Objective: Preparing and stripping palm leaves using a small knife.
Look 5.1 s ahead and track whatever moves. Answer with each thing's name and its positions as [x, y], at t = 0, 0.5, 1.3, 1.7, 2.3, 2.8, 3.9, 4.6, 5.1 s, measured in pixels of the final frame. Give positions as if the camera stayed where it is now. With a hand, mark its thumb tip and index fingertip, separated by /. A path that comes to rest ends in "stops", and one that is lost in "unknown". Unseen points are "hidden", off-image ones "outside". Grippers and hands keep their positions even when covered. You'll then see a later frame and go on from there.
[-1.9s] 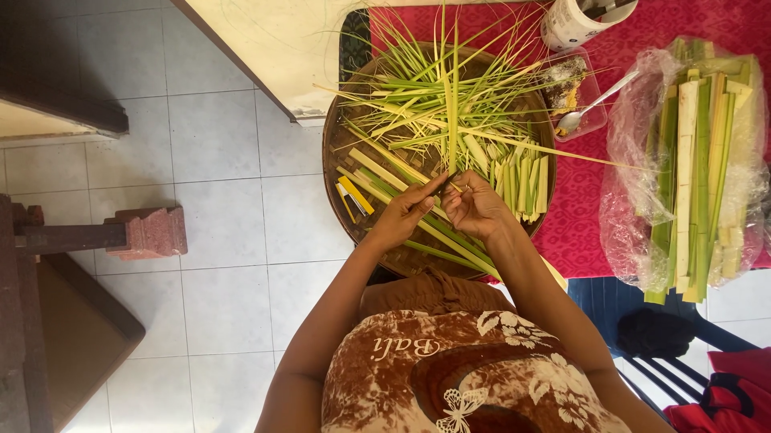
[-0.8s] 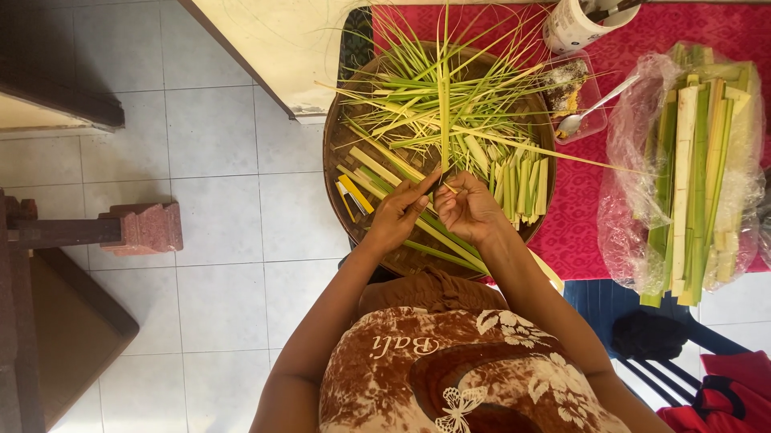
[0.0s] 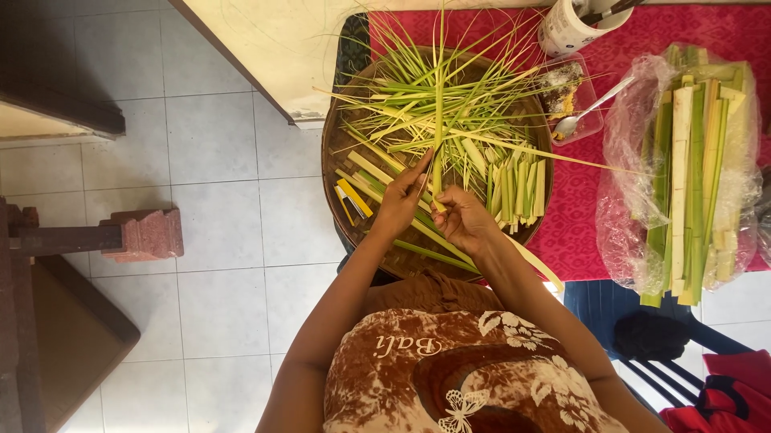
small dark knife: [424, 172] [396, 212] [416, 195] [403, 190] [419, 207] [405, 234] [399, 210] [396, 188] [395, 196]
yellow-green palm leaf strip: [438, 135] [439, 140] [450, 130] [464, 111] [459, 132] [478, 116] [487, 130] [450, 111] [437, 121]
left hand: [428, 176]/[430, 149] [412, 190]/[425, 181] [430, 195]/[435, 183] [411, 190]/[416, 182] [426, 209]/[432, 203] [418, 205]/[426, 193] [399, 163]/[398, 156] [417, 192]/[416, 190] [417, 199]/[417, 197]
right hand: [441, 194]/[442, 197] [452, 194]/[453, 196] [452, 201]/[448, 202] [511, 202]/[513, 203] [442, 185]/[444, 182] [446, 145]/[447, 148] [431, 165]/[431, 162] [431, 166]/[430, 161] [425, 176]/[427, 170]

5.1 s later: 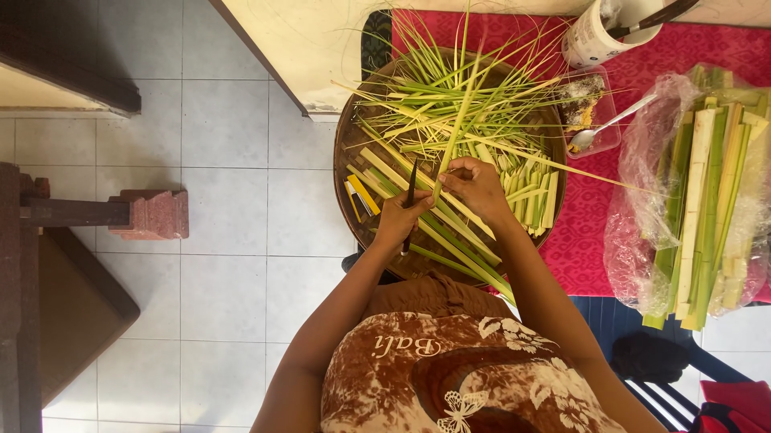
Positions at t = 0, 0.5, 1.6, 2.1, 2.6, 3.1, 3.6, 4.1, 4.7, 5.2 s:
small dark knife: [410, 195] [407, 197] [427, 202] [431, 203] [433, 201] [428, 196] [422, 190] [408, 206] [409, 189] [419, 192]
yellow-green palm leaf strip: [459, 123] [442, 127] [453, 132] [451, 135] [446, 137] [447, 137] [439, 142] [448, 146] [439, 152] [440, 157]
left hand: [431, 200]/[432, 197] [427, 198]/[426, 189] [430, 209]/[434, 186] [430, 216]/[438, 188] [430, 214]/[438, 189] [429, 203]/[433, 177] [430, 191]/[430, 164] [411, 202]/[421, 189] [415, 168]/[430, 171] [428, 168]/[432, 183]
right hand: [442, 177]/[445, 171] [434, 192]/[434, 191] [442, 193]/[445, 195] [445, 195]/[448, 201] [445, 194]/[447, 199] [437, 198]/[441, 203] [439, 209]/[441, 214] [448, 209]/[450, 213] [443, 215]/[445, 218] [441, 218]/[443, 222]

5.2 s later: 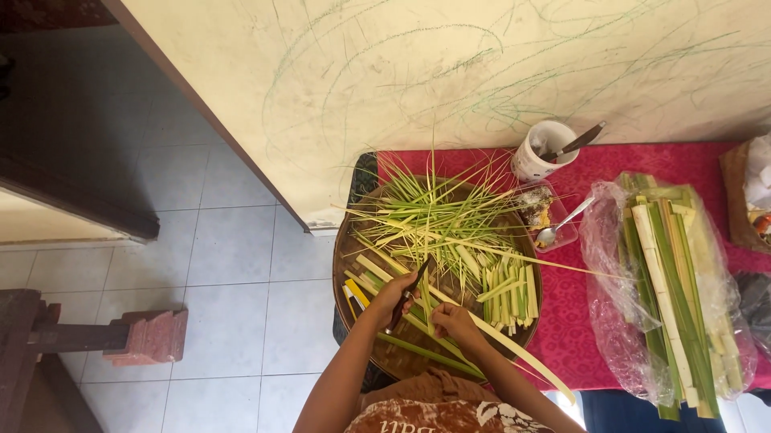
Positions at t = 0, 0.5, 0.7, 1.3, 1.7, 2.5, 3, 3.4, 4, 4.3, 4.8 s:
small dark knife: [408, 292] [412, 280] [414, 280] [416, 282] [421, 268] [409, 273] [403, 230] [381, 244] [319, 303] [348, 307] [376, 283]
yellow-green palm leaf strip: [425, 259] [431, 244] [432, 245] [438, 238] [440, 230] [436, 238] hidden hidden hidden hidden hidden
pale yellow palm leaf strip: hidden hidden hidden hidden hidden hidden hidden hidden [404, 282] [402, 280] [384, 284]
left hand: [415, 270]/[420, 283] [419, 256]/[434, 261] [421, 255]/[435, 259] [428, 263]/[432, 255] [428, 268]/[432, 252] [415, 276]/[420, 266] [405, 237]/[398, 217] [391, 240]/[385, 243] [325, 289]/[335, 289] [353, 293]/[364, 295] [388, 284]/[381, 260]
right hand: [432, 316]/[434, 320] [436, 305]/[438, 308] [437, 303]/[440, 307] [440, 299]/[443, 303] [444, 293]/[443, 297] [474, 294]/[475, 297] [523, 302]/[528, 303] [477, 310]/[478, 304] [444, 298]/[442, 286] [420, 299]/[426, 295] [423, 291]/[420, 285]

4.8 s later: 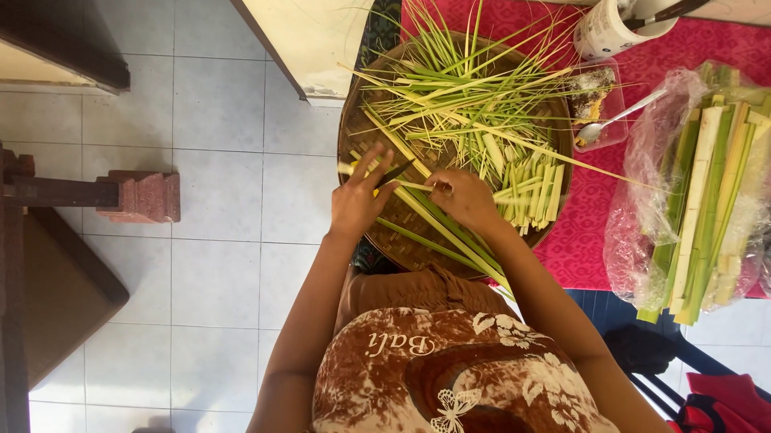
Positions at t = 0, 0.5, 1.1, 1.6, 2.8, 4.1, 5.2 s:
small dark knife: [383, 180] [352, 178] [354, 176] [355, 176] [395, 185] [295, 146] [246, 120]
pale yellow palm leaf strip: [392, 182] [398, 104] [386, 94] [383, 94] [420, 141] [337, 63] [299, 74]
pale yellow palm leaf strip: hidden hidden [411, 205] [414, 201] [441, 188] [381, 130] [350, 128]
left hand: [396, 183]/[391, 153] [367, 174]/[360, 168] [371, 175]/[367, 175] [373, 175]/[370, 176] [408, 186]/[416, 198] [341, 145]/[331, 132] [246, 98]/[259, 107]
right hand: [434, 193]/[431, 185] [428, 194]/[425, 189] [412, 209]/[427, 191] [421, 208]/[426, 200] [475, 165]/[462, 163] [474, 147]/[472, 139] [529, 192]/[518, 210]

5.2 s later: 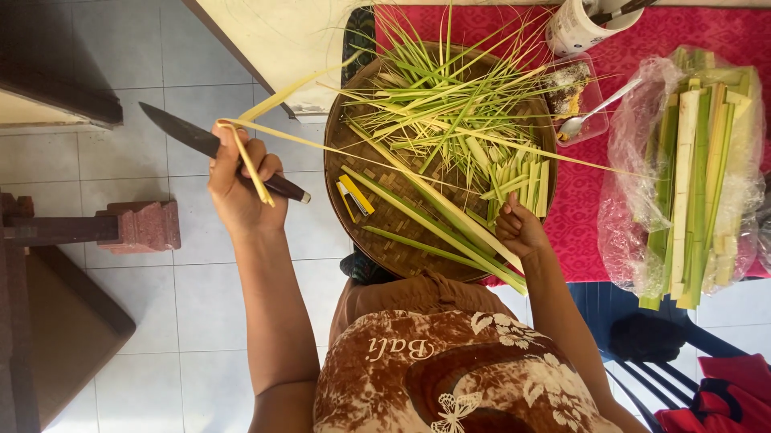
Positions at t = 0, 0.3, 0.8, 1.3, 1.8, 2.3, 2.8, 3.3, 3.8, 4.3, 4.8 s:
small dark knife: [222, 152] [170, 168] [368, 150] [396, 159] [404, 164] [403, 164] [404, 168] [406, 166] [404, 165] [397, 168] [431, 179]
pale yellow palm leaf strip: [271, 102] [201, 106] [390, 83] [428, 109] [429, 106] [421, 110] [414, 114] [428, 114] [420, 115] [420, 116] [449, 113]
pale yellow palm leaf strip: [325, 148] [261, 150] [406, 108] [455, 152] [444, 128] [454, 134] [449, 111] [452, 135] [436, 117] [430, 118] [450, 119]
left hand: [220, 131]/[233, 138] [136, 153]/[149, 152] [400, 153]/[394, 137] [431, 169]/[426, 160] [435, 170]/[433, 164] [434, 170]/[431, 170] [435, 172]/[433, 170] [438, 172]/[434, 169] [436, 171]/[434, 168] [428, 170]/[426, 166] [428, 178]/[441, 169]
right hand: [517, 191]/[508, 210] [537, 190]/[528, 207] [464, 171]/[452, 169] [450, 187]/[450, 164] [445, 185]/[455, 140] [453, 178]/[455, 164] [444, 181]/[446, 169] [455, 177]/[456, 164] [450, 178]/[450, 163] [441, 198]/[441, 191] [453, 182]/[453, 178]

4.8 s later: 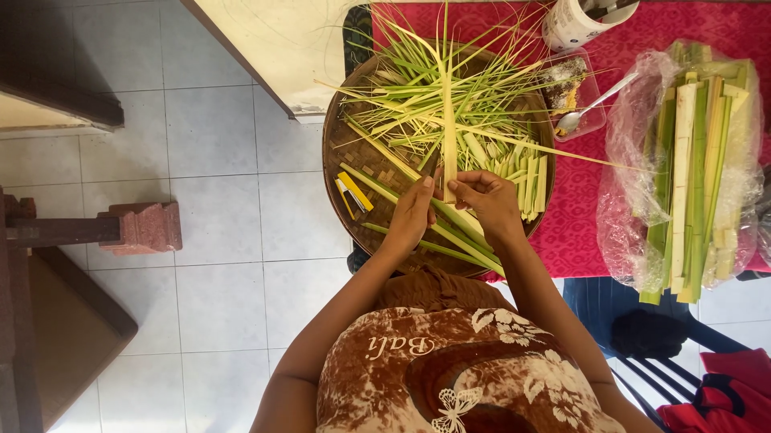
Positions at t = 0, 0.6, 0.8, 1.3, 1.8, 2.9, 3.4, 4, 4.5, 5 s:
small dark knife: [431, 180] [423, 182] [436, 188] [433, 198] [432, 191] [401, 203] [415, 189] [419, 193] [426, 210] [414, 207]
pale yellow palm leaf strip: [448, 114] [438, 113] [448, 112] [444, 113] [436, 117] [429, 127] [420, 134] [447, 113] [431, 131] [463, 115]
pale yellow palm leaf strip: [449, 120] [442, 117] [449, 117] [448, 118] [444, 119] [441, 127] [426, 137] [463, 125] [450, 133] [467, 117]
left hand: [428, 180]/[441, 171] [439, 190]/[438, 182] [435, 193]/[441, 179] [441, 203]/[443, 176] [434, 204]/[440, 173] [407, 189]/[421, 178] [427, 185]/[428, 173] [428, 198]/[434, 182] [433, 209]/[441, 202] [424, 216]/[430, 193]
right hand: [453, 184]/[454, 179] [454, 184]/[451, 182] [460, 179]/[457, 177] [457, 180]/[454, 182] [451, 181]/[450, 184] [450, 194]/[452, 194] [447, 212]/[448, 211] [484, 201]/[488, 203] [487, 186]/[495, 175] [448, 176]/[446, 173]

